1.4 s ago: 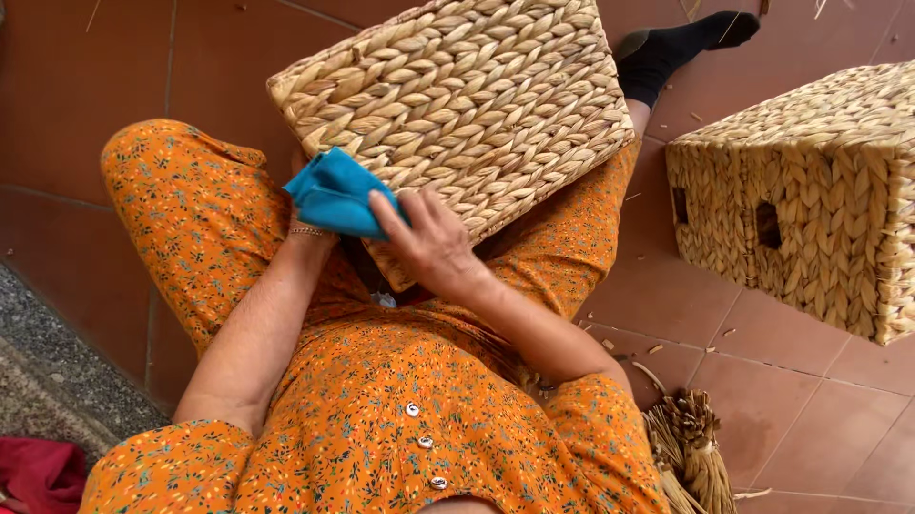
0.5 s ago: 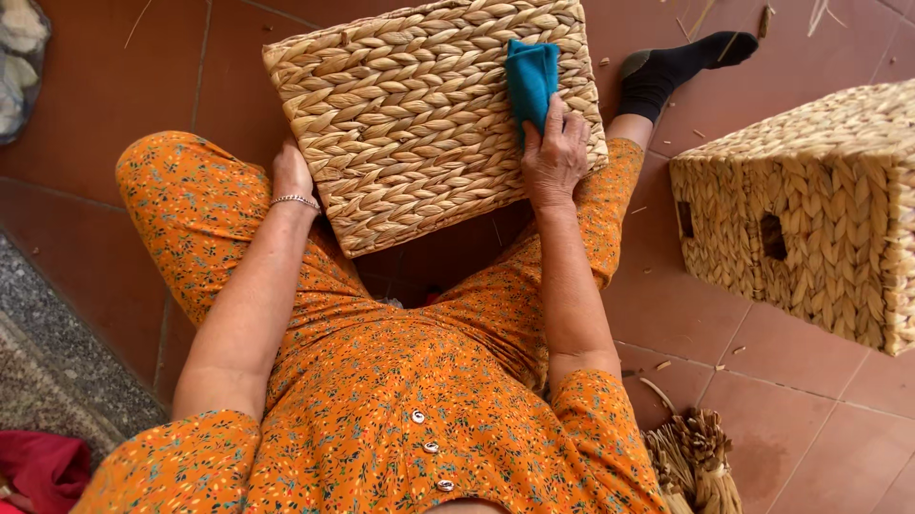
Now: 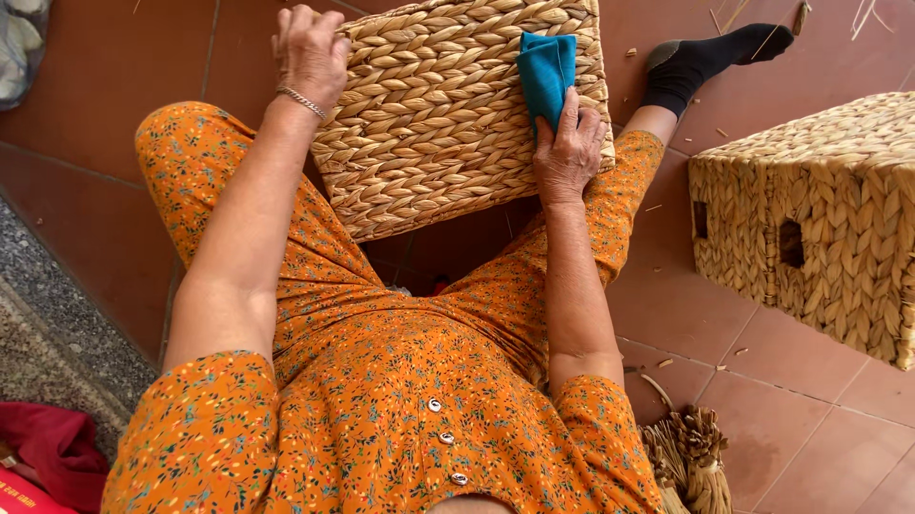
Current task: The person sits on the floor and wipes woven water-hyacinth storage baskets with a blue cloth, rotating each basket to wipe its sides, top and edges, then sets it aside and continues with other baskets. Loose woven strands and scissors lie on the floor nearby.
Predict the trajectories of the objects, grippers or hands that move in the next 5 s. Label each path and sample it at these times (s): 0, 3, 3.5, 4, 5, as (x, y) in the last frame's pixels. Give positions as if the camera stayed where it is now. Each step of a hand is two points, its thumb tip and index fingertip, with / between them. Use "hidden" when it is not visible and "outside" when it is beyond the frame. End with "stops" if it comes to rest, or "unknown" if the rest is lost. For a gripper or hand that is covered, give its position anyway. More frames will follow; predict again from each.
woven water-hyacinth basket: (455, 111) hidden hidden (450, 113) (433, 121)
blue cloth: (546, 80) (504, 113) stops
dark metal scissors: hidden (396, 108) (389, 104) (680, 251) (613, 299)
right hand: (538, 109)/(574, 73) (406, 152)/(419, 98) (395, 140)/(409, 89) (652, 255)/(682, 246) (496, 157)/(564, 108)

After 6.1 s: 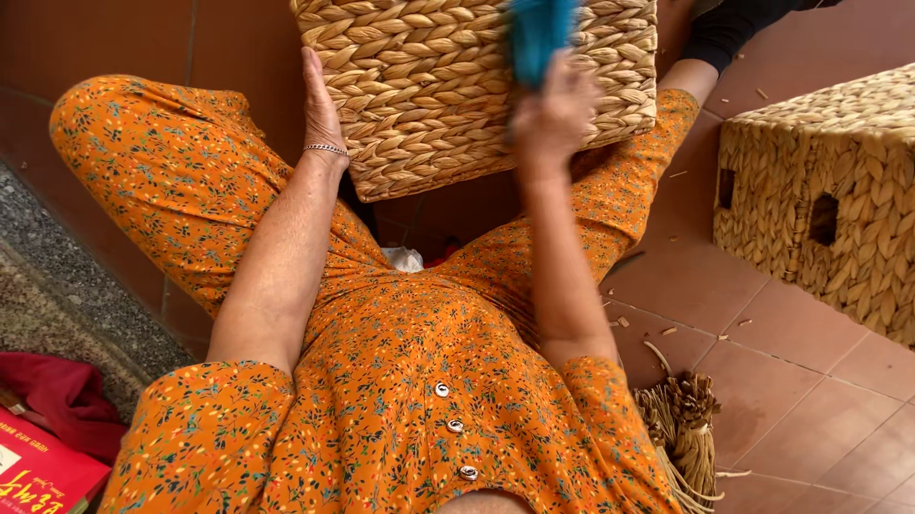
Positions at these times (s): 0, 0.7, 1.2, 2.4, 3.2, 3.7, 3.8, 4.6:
woven water-hyacinth basket: (475, 69) (457, 61) (463, 57) (470, 48) (470, 48) (472, 51) (474, 55) (463, 67)
blue cloth: (540, 36) (635, 22) (550, 74) (468, 145) (407, 144) (371, 57) outside (516, 96)
left hand: (304, 46)/(306, 37) (305, 44)/(312, 43) (323, 48)/(295, 36) (456, 140)/(457, 124) (418, 139)/(424, 123) (286, 66)/(303, 63) (299, 71)/(327, 69) (343, 66)/(369, 68)
right hand: (532, 89)/(563, 46) (615, 61)/(639, 23) (549, 119)/(574, 84) (464, 174)/(482, 145) (425, 187)/(442, 141) (429, 93)/(426, 58) outside (535, 148)/(546, 115)

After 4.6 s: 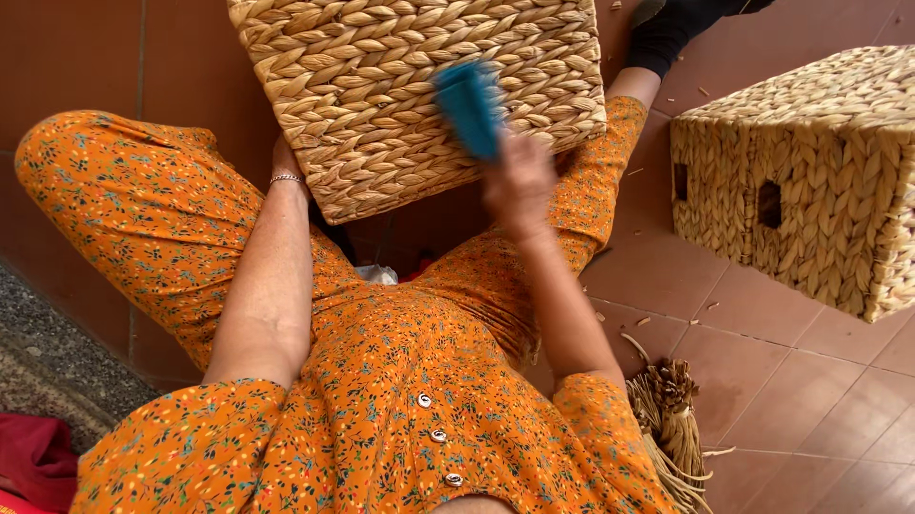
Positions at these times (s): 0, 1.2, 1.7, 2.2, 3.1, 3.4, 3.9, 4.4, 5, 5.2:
woven water-hyacinth basket: (422, 83) (374, 73) (372, 66) (380, 66) (377, 69) (402, 67) (471, 75) (550, 109) (525, 98) (525, 105)
blue cloth: (472, 109) (457, 103) (584, 92) (336, 7) (394, 109) (581, 93) (596, 122) (670, 187) (627, 69) (643, 94)
left hand: (302, 89)/(328, 89) (232, 68)/(224, 57) (238, 70)/(229, 60) (238, 73)/(230, 65) (219, 78)/(236, 68) (204, 43)/(259, 43) (391, 77)/(402, 33) (461, 115)/(422, 39) (487, 108)/(485, 93) (494, 115)/(497, 111)
right hand: (496, 156)/(503, 124) (471, 172)/(494, 133) (567, 110)/(583, 107) (390, 88)/(420, 28) (431, 180)/(450, 141) (569, 106)/(575, 98) (571, 163)/(574, 140) (647, 211)/(657, 194) (609, 84)/(688, 10) (561, 153)/(599, 111)

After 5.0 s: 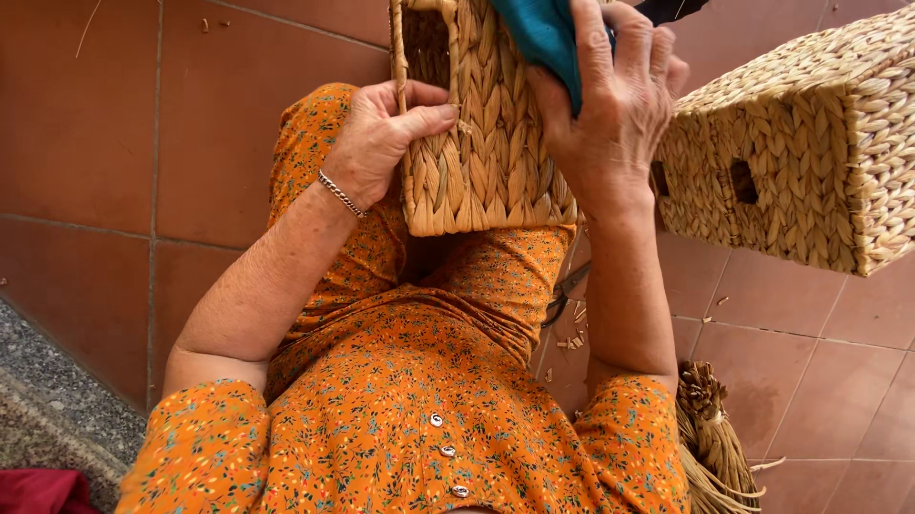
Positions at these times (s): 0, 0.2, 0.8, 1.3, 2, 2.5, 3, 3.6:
woven water-hyacinth basket: (486, 107) (486, 112) (494, 117) (500, 110) (498, 112) (500, 104) (498, 97) (507, 74)
blue cloth: (543, 40) (553, 49) (553, 49) (553, 49) (553, 49) (553, 49) (486, 56) (496, 48)
left hand: (448, 114)/(446, 103) (456, 120)/(459, 117) (471, 123)/(469, 126) (460, 132)/(469, 140) (456, 167)/(462, 149) (446, 150)/(456, 128) (460, 130)/(472, 122) (459, 126)/(473, 119)
right hand: (544, 68)/outside (509, 131)/(532, 84) (476, 169)/(486, 167) (489, 169)/(485, 157) (482, 160)/(493, 143) (485, 165)/(499, 134) (478, 124)/(563, 2) (543, 61)/outside

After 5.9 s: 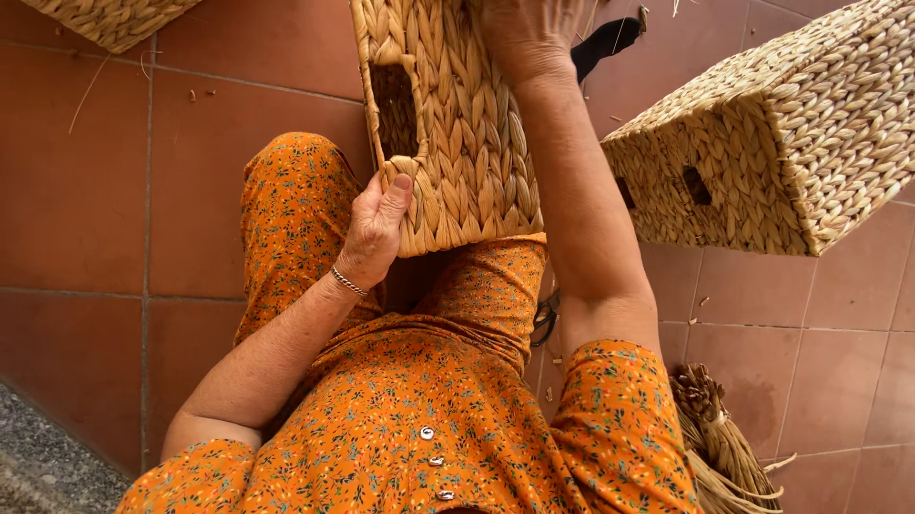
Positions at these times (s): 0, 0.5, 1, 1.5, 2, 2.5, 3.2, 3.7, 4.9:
woven water-hyacinth basket: (450, 114) (462, 114) (451, 126) (467, 119) (361, 113) (278, 155) (337, 164) (335, 190) (343, 186)
blue cloth: hidden (468, 217) (485, 22) (474, 127) (516, 94) (459, 174) (477, 124) (424, 141) (513, 150)
left hand: (400, 181)/(417, 179) (403, 178)/(428, 177) (388, 183)/(414, 178) (401, 166)/(427, 167) (268, 165)/(271, 143) (93, 162)/(113, 156) (194, 186)/(215, 185) (228, 203)/(261, 201) (221, 184)/(264, 182)

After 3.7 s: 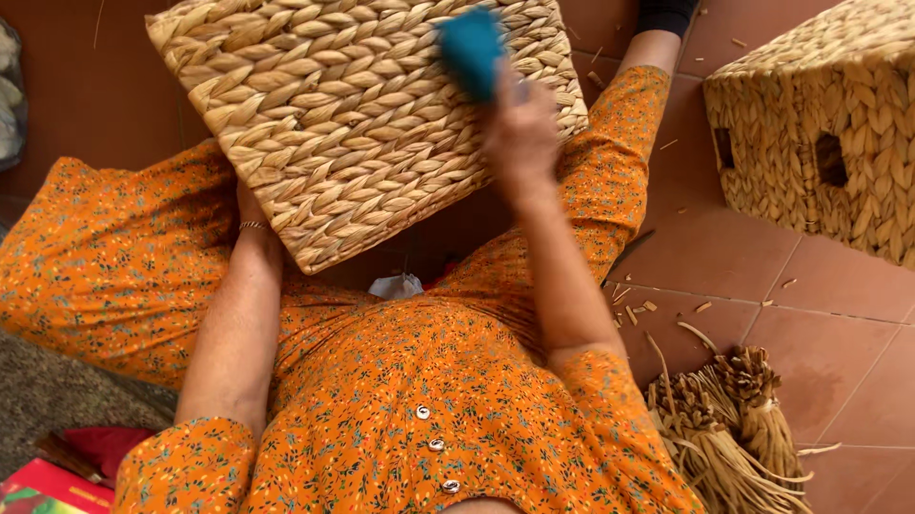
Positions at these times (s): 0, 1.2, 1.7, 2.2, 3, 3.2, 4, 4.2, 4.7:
woven water-hyacinth basket: (365, 111) (371, 112) (396, 120) (450, 102) (461, 96) (462, 96) (454, 99) (467, 94) (458, 99)
blue cloth: (472, 54) (589, 69) (635, 86) (700, 67) outside outside outside (363, 128) outside
left hand: (243, 126)/(283, 122) (232, 104)/(283, 99) (177, 91)/(220, 55) (230, 102)/(280, 92) (302, 84)/(310, 128) (300, 84)/(300, 136) (292, 83)/(299, 129) stops
right hand: (499, 103)/(509, 52) (583, 68)/(597, 43) (641, 91)/(635, 77) (690, 65)/(730, 35) (574, 7)/outside outside outside (427, 170)/(408, 130) (627, 12)/outside

